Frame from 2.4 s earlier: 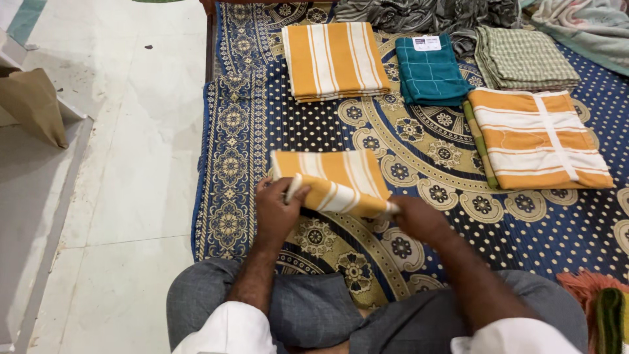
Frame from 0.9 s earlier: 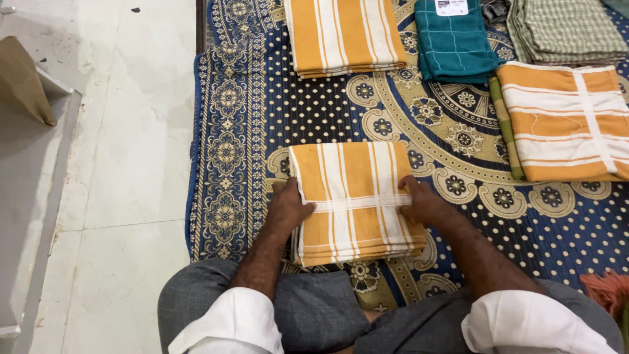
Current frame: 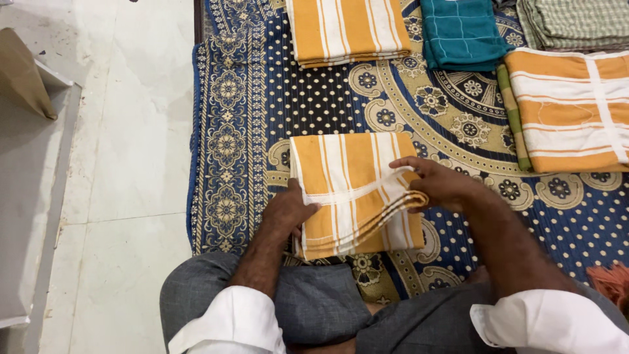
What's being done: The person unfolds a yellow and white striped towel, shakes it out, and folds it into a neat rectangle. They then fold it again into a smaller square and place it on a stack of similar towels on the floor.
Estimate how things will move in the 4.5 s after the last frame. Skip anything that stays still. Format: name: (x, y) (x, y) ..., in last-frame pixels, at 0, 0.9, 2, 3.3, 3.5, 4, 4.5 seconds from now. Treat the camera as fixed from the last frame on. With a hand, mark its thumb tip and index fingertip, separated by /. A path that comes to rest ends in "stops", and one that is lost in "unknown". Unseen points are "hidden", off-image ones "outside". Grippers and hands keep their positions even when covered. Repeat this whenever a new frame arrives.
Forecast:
left hand: (317, 205)/(292, 188) (328, 200)/(305, 157) (316, 214)/(304, 172) (329, 219)/(326, 177) (327, 229)/(325, 177) (331, 230)/(321, 176) (371, 207)/(372, 180)
right hand: (406, 188)/(390, 168) (424, 170)/(405, 154) (419, 230)/(402, 177) (372, 167)/(390, 133) (358, 198)/(370, 165) (363, 191)/(379, 159) (372, 188)/(379, 162)

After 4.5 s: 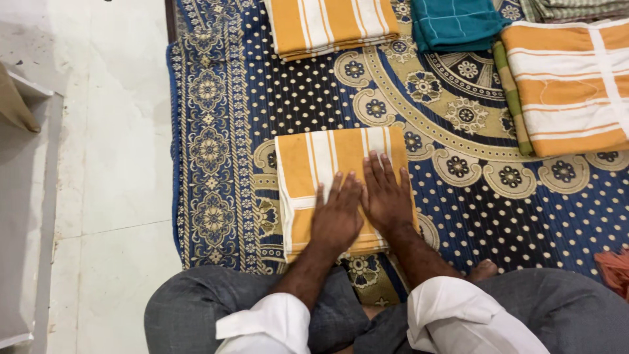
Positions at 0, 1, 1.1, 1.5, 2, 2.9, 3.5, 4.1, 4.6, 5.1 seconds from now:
yellow and white striped towel: (342, 187) (342, 187) (342, 187) (348, 201) (346, 155) (337, 182) (345, 171) outside stops
yellow and white striped towel: (574, 88) (574, 88) (574, 88) (574, 88) (574, 88) (574, 88) (574, 88) (574, 88) (599, 79) (601, 69)
left hand: (360, 208)/(359, 180) (325, 192)/(308, 163) (313, 185)/(292, 162) (296, 191)/(292, 188) (282, 169)/(278, 154) (295, 199)/(285, 183) (300, 185)/(298, 141) (270, 6)/outside (339, 185)/(317, 141) (330, 183)/(310, 143)
right hand: (361, 187)/(367, 160) (349, 196)/(355, 166) (371, 178)/(377, 157) (396, 177)/(395, 174) (415, 151)/(417, 138) (384, 191)/(392, 177) (393, 176)/(384, 145) outside (522, 141)/(532, 118) (546, 131)/(555, 129)

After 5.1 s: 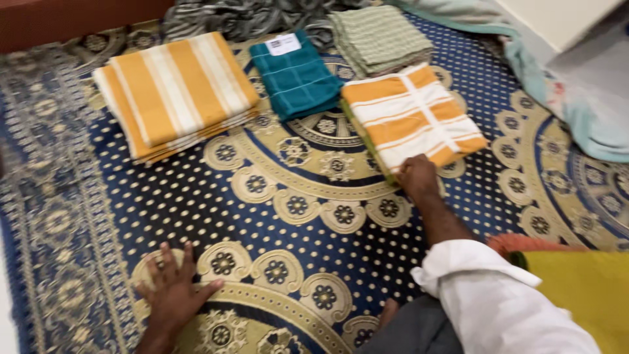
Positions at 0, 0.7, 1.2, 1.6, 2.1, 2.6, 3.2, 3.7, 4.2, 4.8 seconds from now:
yellow and white striped towel: (413, 118) (347, 193) (267, 298) (259, 308) (135, 332) (193, 291) (213, 276) (200, 277) (220, 292) (215, 302)
left hand: (222, 283)/(189, 246) (213, 293)/(185, 260) (272, 328)/(257, 297) (231, 303)/(224, 288) outside outside (144, 328)/(136, 343) (135, 334)/(112, 317) outside/(227, 296) (240, 343)/(198, 298)
right hand: (396, 172)/(401, 169) (297, 222)/(299, 217) (322, 263)/(316, 249) (313, 243)/(313, 237) (302, 279)/(286, 246) (367, 160)/(367, 150) (332, 257)/(326, 259) (311, 278)/(299, 254) (263, 332)/(262, 315) (243, 340)/(252, 331)

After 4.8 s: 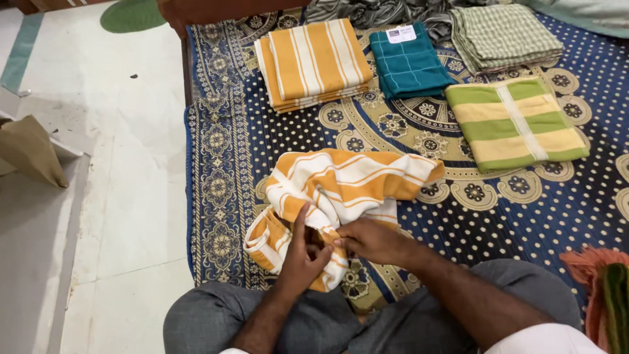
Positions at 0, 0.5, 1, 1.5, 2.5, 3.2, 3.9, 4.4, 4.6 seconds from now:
yellow and white striped towel: (329, 202) (326, 197) (312, 193) (329, 211) (329, 167) (347, 151) (309, 203) (303, 214) (298, 229)
left hand: (330, 251)/(307, 207) (296, 232)/(292, 207) (148, 225)/(153, 214) (215, 206)/(198, 188) (165, 206)/(170, 200) (254, 201)/(252, 177) outside/(353, 336) outside outside
right hand: (335, 247)/(340, 246) (341, 214)/(334, 218) (469, 136)/(450, 134) (488, 127)/(483, 124) (458, 135)/(461, 127) (448, 132)/(447, 115) (387, 212)/(363, 202) (383, 233)/(365, 218) (381, 216)/(362, 209)

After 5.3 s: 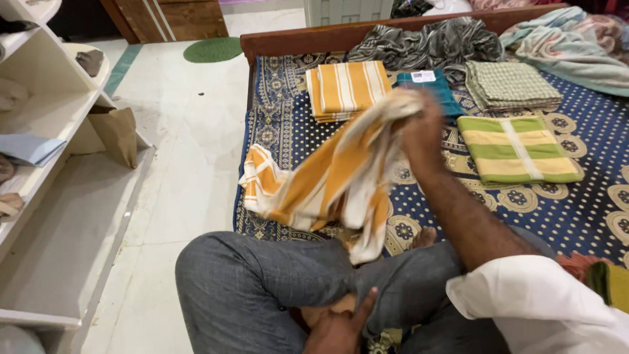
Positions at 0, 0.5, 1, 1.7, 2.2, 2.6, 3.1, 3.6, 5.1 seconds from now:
yellow and white striped towel: (339, 172) (333, 201) (347, 180) (326, 193) (341, 207) (341, 173) (354, 165) (333, 170) (335, 152)
left hand: (360, 338)/(377, 289) (357, 296)/(359, 264) (353, 178)/(339, 146) (290, 185)/(277, 173) (327, 215)/(336, 194) (315, 151)/(316, 135) (338, 192)/(335, 169) (292, 162)/(275, 149) (341, 180)/(349, 159)
right hand: (411, 103)/(403, 91) (397, 173)/(389, 162) (366, 197)/(368, 161) (362, 208)/(362, 201) (363, 215)/(364, 189) (375, 171)/(371, 155) (372, 199)/(368, 196) (382, 167)/(378, 155) (372, 186)/(372, 171)

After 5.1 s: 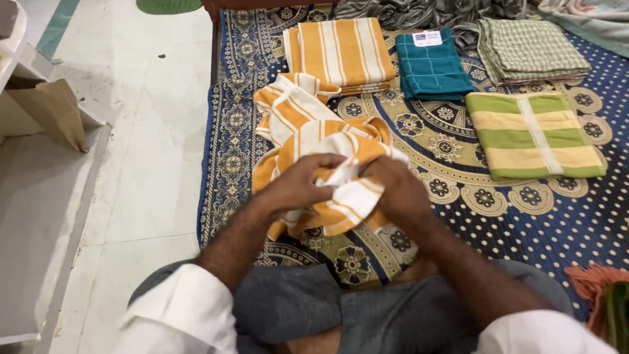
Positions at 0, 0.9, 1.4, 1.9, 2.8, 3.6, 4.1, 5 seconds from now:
yellow and white striped towel: (324, 152) (331, 162) (343, 155) (333, 120) (311, 149) (304, 120) (331, 148) (329, 153)
left hand: (333, 189)/(342, 159) (288, 172)/(286, 159) (226, 124)/(231, 122) (259, 121)/(244, 89) (302, 164)/(318, 150) (236, 109)/(251, 103) (317, 175)/(311, 156) (300, 183)/(302, 169)
right hand: (371, 194)/(371, 176) (410, 164)/(399, 150) (477, 133)/(469, 132) (463, 130)/(453, 123) (371, 184)/(368, 172) (411, 135)/(409, 125) (427, 145)/(434, 128) (387, 180)/(396, 171)

